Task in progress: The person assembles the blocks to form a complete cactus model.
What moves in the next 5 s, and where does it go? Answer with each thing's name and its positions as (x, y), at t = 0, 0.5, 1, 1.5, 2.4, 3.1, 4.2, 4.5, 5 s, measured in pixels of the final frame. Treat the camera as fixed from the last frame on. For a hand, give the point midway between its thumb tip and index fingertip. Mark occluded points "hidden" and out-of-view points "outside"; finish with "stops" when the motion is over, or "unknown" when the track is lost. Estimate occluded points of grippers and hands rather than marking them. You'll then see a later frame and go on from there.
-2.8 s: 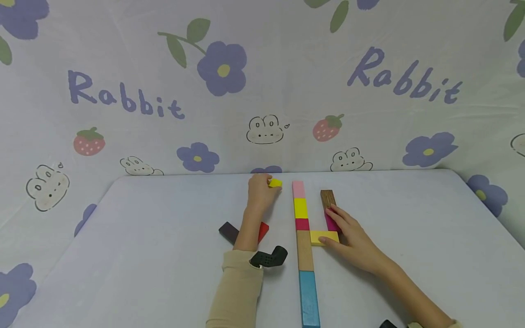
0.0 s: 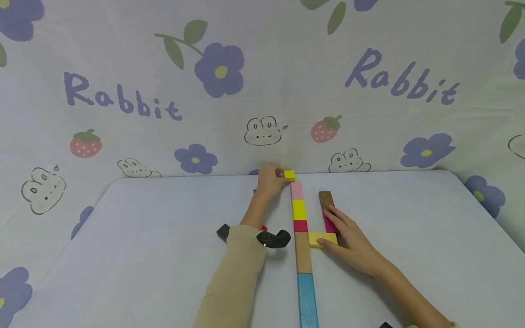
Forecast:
left hand: (290, 174) (290, 175) (290, 174) (294, 175) (293, 176) (289, 174) (286, 172) (280, 179) (273, 202)

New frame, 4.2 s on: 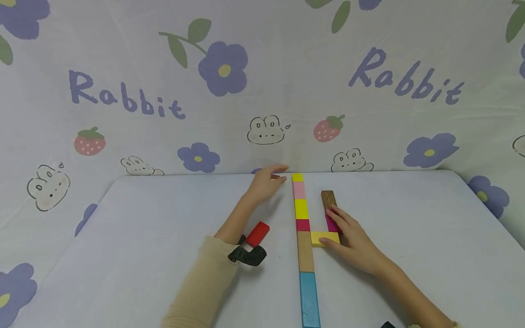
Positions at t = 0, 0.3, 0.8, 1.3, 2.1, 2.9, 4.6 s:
red rectangular block: (258, 234) (258, 234) (258, 234) (258, 234) (260, 232) (264, 224) (280, 214)
left hand: (289, 171) (283, 178) (275, 201) (269, 219) (270, 224) (274, 217) (290, 208)

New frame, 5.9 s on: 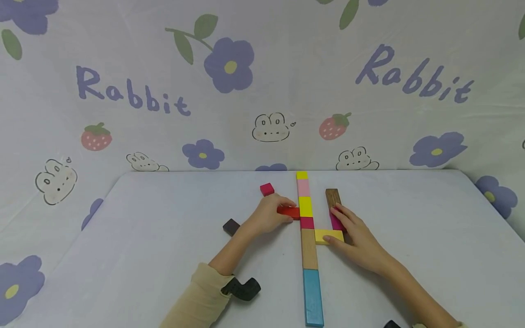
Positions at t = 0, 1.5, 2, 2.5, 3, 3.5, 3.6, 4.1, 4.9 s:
dark brown rectangular block: (231, 227) (231, 227) (231, 227) (231, 227) (236, 231) (238, 228) (239, 227) (245, 226) (246, 229)
left hand: (296, 207) (263, 185) (253, 196) (247, 211) (244, 225) (245, 223) (246, 223) (251, 220) (252, 223)

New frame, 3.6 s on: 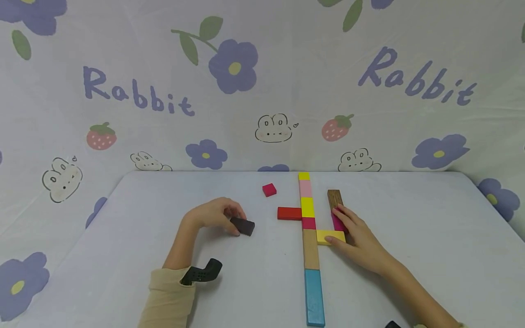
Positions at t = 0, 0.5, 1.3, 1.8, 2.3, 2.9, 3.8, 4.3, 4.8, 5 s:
dark brown rectangular block: (242, 226) (248, 226) (249, 229) (249, 228) (252, 225) (255, 214) (270, 202) (280, 192) stops
left hand: (248, 223) (253, 220) (254, 223) (254, 223) (257, 220) (261, 209) (274, 199) (284, 189) stops

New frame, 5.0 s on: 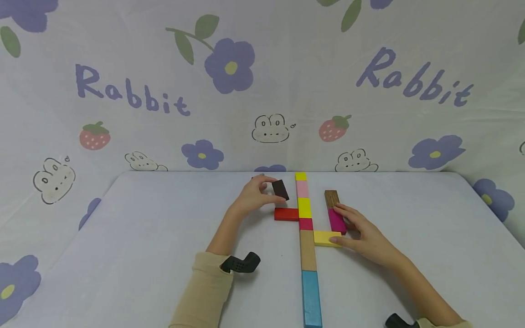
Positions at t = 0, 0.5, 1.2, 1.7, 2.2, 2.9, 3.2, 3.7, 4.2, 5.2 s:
dark brown rectangular block: (281, 190) (275, 192) (274, 194) (275, 196) stops
left hand: (283, 188) (279, 189) (277, 188) (277, 189) (278, 191) (278, 192) (278, 191) (274, 186) (265, 177) (262, 179)

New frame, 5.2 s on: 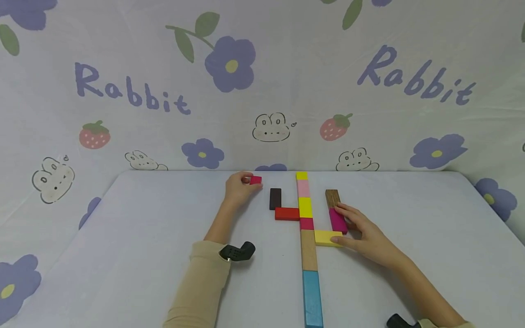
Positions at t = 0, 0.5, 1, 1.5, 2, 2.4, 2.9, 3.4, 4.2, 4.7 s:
small crimson square block: (256, 180) (258, 178) (265, 175) (272, 177) (274, 180) (275, 181) stops
left hand: (262, 179) (263, 177) (271, 175) (277, 176) stops

